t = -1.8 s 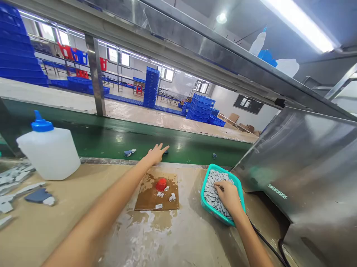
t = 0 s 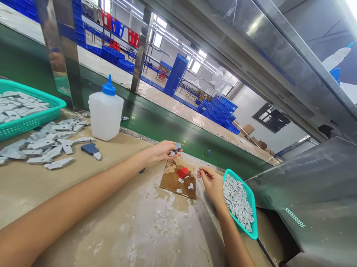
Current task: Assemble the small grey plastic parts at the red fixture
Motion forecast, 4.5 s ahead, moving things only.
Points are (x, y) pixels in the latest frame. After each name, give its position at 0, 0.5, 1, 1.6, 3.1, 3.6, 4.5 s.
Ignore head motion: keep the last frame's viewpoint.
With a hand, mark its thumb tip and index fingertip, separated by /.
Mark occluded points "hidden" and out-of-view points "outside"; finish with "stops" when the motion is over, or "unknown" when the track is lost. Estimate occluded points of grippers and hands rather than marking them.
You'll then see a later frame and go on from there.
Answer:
blue and grey plastic part: (176, 150) (175, 148) (176, 150) (170, 144) (160, 147) (153, 147) (153, 147)
blue and grey plastic part: (208, 151) (208, 151) (208, 151) (208, 151) hidden (179, 160) (180, 167)
small grey plastic piece: (199, 171) (181, 181) hidden hidden hidden hidden hidden
small grey plastic piece: hidden hidden hidden (223, 178) (188, 168) (193, 165) (192, 168)
left hand: (179, 150)/(181, 147) (177, 148)/(179, 144) (180, 150)/(181, 147) (177, 150)/(175, 145) (157, 148)/(159, 148) (190, 161)/(190, 161) (190, 171)/(189, 168)
right hand: (202, 171)/(199, 169) (215, 177)/(210, 175) (231, 197)/(226, 196) (223, 179)/(223, 180) (193, 171)/(187, 173) (198, 168)/(193, 170) (195, 172)/(191, 169)

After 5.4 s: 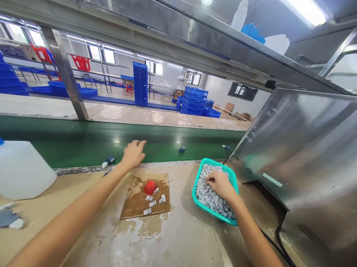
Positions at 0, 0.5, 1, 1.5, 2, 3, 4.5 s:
blue and grey plastic part: (182, 150) (170, 149) (75, 173) (39, 207) (73, 179) (106, 194) (31, 169)
small grey plastic piece: hidden hidden (200, 170) (140, 187) (152, 184) (147, 179) hidden
left hand: (142, 153)/(145, 143) (169, 155)/(172, 153) (107, 161)/(106, 161) (137, 189)/(136, 186) (127, 173)/(125, 172) (135, 190)/(139, 183) (146, 155)/(152, 145)
right hand: (209, 181)/(205, 184) (210, 178)/(211, 179) (201, 175)/(200, 173) (144, 189)/(140, 193) (157, 184)/(154, 189) (151, 183)/(149, 186) (209, 178)/(202, 177)

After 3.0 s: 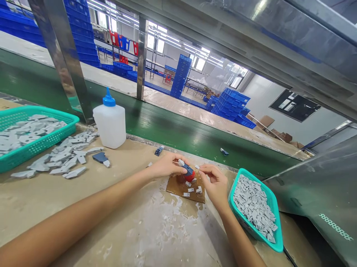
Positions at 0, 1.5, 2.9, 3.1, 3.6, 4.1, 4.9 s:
blue and grey plastic part: (186, 168) (126, 128) (126, 128) (126, 128) hidden hidden hidden
blue and grey plastic part: (224, 151) (224, 151) (174, 149) (175, 150) (181, 155) (189, 163) (177, 143)
small grey plastic piece: hidden hidden (202, 174) (194, 173) (194, 173) (196, 168) hidden
left hand: (188, 172)/(189, 167) (186, 144)/(192, 136) (184, 151)/(183, 149) (186, 155)/(185, 152) (187, 160)/(187, 154) (193, 170)/(193, 162) (170, 141)/(176, 132)
right hand: (200, 171)/(198, 173) (245, 189)/(235, 185) (207, 176)/(202, 174) (199, 175)/(196, 174) (199, 175)/(195, 177) (200, 170)/(196, 168) (249, 193)/(240, 190)

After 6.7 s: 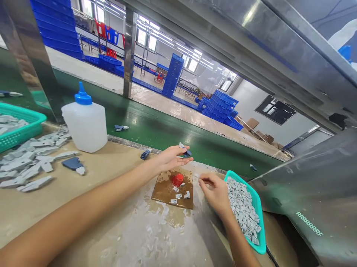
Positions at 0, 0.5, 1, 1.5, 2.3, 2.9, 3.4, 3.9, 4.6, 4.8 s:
blue and grey plastic part: (185, 152) (183, 152) (187, 157) (192, 166) (148, 142) (128, 132) (128, 132) (128, 132) hidden hidden
blue and grey plastic part: (253, 168) (253, 168) (253, 168) (253, 168) (253, 168) (228, 171) (210, 173) (166, 186) (169, 165) (170, 167)
small grey plastic piece: (197, 176) (182, 178) (185, 180) (197, 169) hidden hidden hidden hidden hidden hidden
left hand: (187, 150)/(189, 148) (188, 150)/(189, 147) (190, 161)/(190, 155) (195, 171)/(195, 164) (159, 144)/(164, 135) (225, 163)/(222, 159) (210, 169)/(209, 172) (189, 195)/(178, 183) (169, 168)/(170, 159) (173, 170)/(172, 164)
right hand: (202, 180)/(200, 181) (186, 182)/(182, 185) (190, 182)/(188, 186) (200, 173)/(199, 172) (236, 199)/(228, 190) (240, 192)/(236, 192) unknown

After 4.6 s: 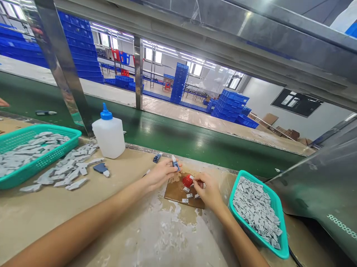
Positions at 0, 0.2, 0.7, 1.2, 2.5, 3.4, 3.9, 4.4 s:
blue and grey plastic part: (157, 157) (157, 157) (157, 157) hidden (160, 154) (168, 152) (170, 155) (175, 160)
blue and grey plastic part: (176, 164) (177, 165) (183, 174) (178, 159) (133, 136) hidden hidden hidden
small grey plastic piece: hidden hidden hidden hidden hidden (203, 178) (192, 178) (192, 178)
left hand: (178, 168)/(179, 160) (182, 170)/(181, 165) (188, 180)/(187, 174) (180, 160)/(180, 154) (161, 156)/(161, 153) (174, 154)/(170, 153) (178, 157)/(174, 156) (181, 164)/(182, 160)
right hand: (196, 180)/(193, 184) (197, 179)/(194, 182) (195, 178)/(191, 176) (218, 175)/(211, 167) (244, 189)/(237, 185) (204, 177)/(206, 179) (195, 180)/(193, 184) (195, 180)/(193, 184)

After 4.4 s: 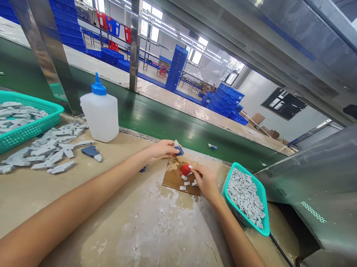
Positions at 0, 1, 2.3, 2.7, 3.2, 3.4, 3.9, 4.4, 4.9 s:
blue and grey plastic part: (178, 148) (185, 155) (150, 125) (150, 125) (150, 125) (150, 125) hidden hidden hidden
blue and grey plastic part: (213, 147) (213, 147) hidden (173, 137) (170, 141) (171, 140) (181, 147) (189, 156) (190, 158)
small grey plastic piece: (190, 167) (190, 158) hidden hidden hidden hidden hidden hidden hidden
small grey plastic piece: hidden hidden hidden (238, 170) (192, 164) (190, 166) (190, 167) (202, 157) (195, 164)
left hand: (182, 152)/(182, 149) (187, 160)/(187, 155) (178, 139)/(183, 136) (179, 142)/(178, 138) (183, 141)/(176, 141) (183, 141)/(175, 142) (186, 150)/(185, 148) (193, 162)/(193, 158) (194, 165)/(193, 163)
right hand: (194, 169)/(191, 173) (192, 162)/(188, 161) (240, 184)/(234, 184) (241, 171)/(240, 173) (196, 167)/(194, 170) (194, 168)/(193, 172) (194, 169)/(190, 173) (203, 162)/(202, 159) (198, 166)/(195, 164)

